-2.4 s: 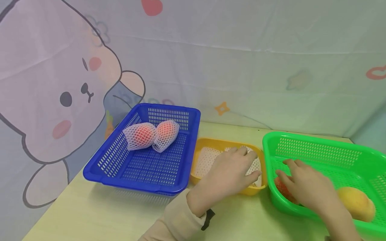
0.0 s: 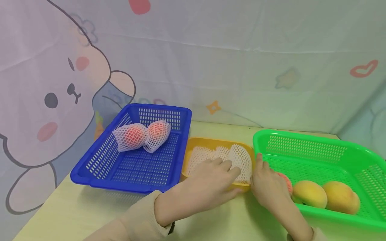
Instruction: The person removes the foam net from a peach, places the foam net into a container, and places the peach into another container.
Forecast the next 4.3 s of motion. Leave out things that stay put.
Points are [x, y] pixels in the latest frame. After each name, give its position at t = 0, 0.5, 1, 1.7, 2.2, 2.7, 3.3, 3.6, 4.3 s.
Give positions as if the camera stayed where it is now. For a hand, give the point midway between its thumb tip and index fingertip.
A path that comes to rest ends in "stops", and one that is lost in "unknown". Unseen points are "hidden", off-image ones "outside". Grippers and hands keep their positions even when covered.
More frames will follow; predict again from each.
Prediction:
left hand: [232, 180] [221, 182] [208, 167] [187, 139] [183, 131] [178, 124] [172, 122] [169, 122] [162, 124]

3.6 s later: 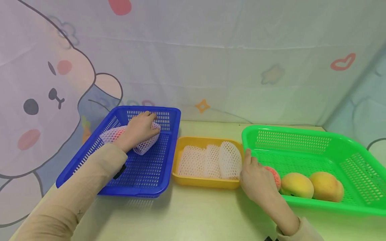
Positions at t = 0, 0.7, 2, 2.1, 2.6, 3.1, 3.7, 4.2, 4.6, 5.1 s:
red and yellow peach: [150, 131] [149, 131] [149, 131] [149, 131] [152, 130] [153, 130] [157, 130] stops
white foam net: [148, 140] [147, 138] [149, 137] [149, 137] [150, 136] [152, 135] [154, 135] stops
left hand: [159, 123] [151, 126] [153, 131] [153, 131] [153, 128] [155, 126] [159, 127] stops

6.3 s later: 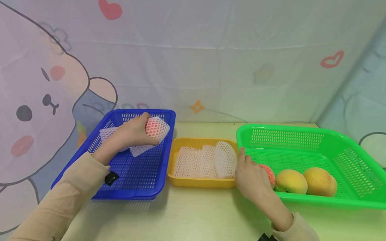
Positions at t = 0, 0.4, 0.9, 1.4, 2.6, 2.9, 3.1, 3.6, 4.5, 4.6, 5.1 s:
red and yellow peach: [151, 130] [154, 133] [155, 133] [161, 138] [182, 160] [185, 163] [186, 165] [191, 168] [201, 169] [201, 169] [200, 166]
white foam net: [151, 135] [154, 137] [156, 137] [162, 141] [183, 162] [187, 165] [188, 166] [193, 169] [203, 170] stops
left hand: [155, 128] [159, 132] [161, 132] [166, 137] [187, 157] [190, 160] [192, 161] [195, 164] stops
right hand: [237, 156] [237, 157] [236, 156] [236, 156] [237, 156] [237, 156] [236, 156] [237, 156] [221, 159] [219, 161] [215, 163]

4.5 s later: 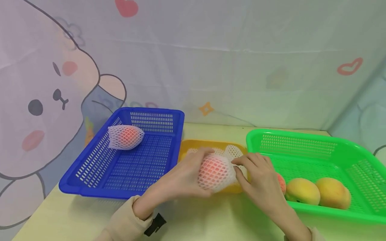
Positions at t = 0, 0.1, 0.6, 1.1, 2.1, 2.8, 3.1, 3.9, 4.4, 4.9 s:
red and yellow peach: [210, 173] [211, 173] [209, 170] [212, 169] [218, 176] [225, 173] [229, 172] [235, 171] [240, 167] [243, 165]
white foam net: [213, 174] [213, 174] [212, 172] [215, 173] [220, 179] [221, 177] [221, 175] [222, 171] [218, 169] [216, 167]
left hand: [210, 168] [210, 168] [208, 167] [211, 166] [215, 172] [212, 173] [210, 170] [205, 167] [203, 165] [202, 161]
right hand: [231, 164] [230, 165] [225, 167] [225, 171] [217, 178] [224, 176] [225, 173] [230, 168] [238, 165] [238, 161]

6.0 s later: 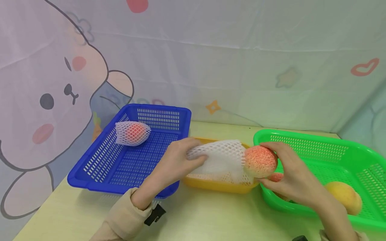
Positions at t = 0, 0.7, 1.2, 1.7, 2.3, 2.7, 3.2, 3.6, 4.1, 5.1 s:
red and yellow peach: [260, 162] [266, 159] [275, 156] [286, 154] [299, 154] [298, 157] [297, 160] [295, 163] [297, 165] [295, 167]
white foam net: [217, 159] [212, 148] [212, 143] [210, 143] [210, 148] [209, 149] [202, 149] [200, 149] [201, 150] [200, 155]
left hand: [205, 152] [202, 150] [200, 148] [200, 148] [208, 152] [211, 153] [206, 150] [202, 148] [203, 152] [215, 163]
right hand: [253, 159] [261, 158] [269, 156] [280, 154] [292, 153] [289, 156] [288, 158] [287, 160] [287, 162] [286, 164]

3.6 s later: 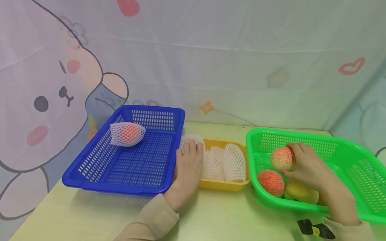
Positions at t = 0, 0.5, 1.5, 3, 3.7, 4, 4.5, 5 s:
red and yellow peach: [284, 159] [286, 161] [284, 164] [286, 169] stops
left hand: [196, 147] [197, 151] [209, 162] [208, 161] [213, 160] [216, 159] stops
right hand: [278, 157] [278, 159] [277, 162] [280, 162] [278, 160] [277, 159] [272, 155] [262, 156]

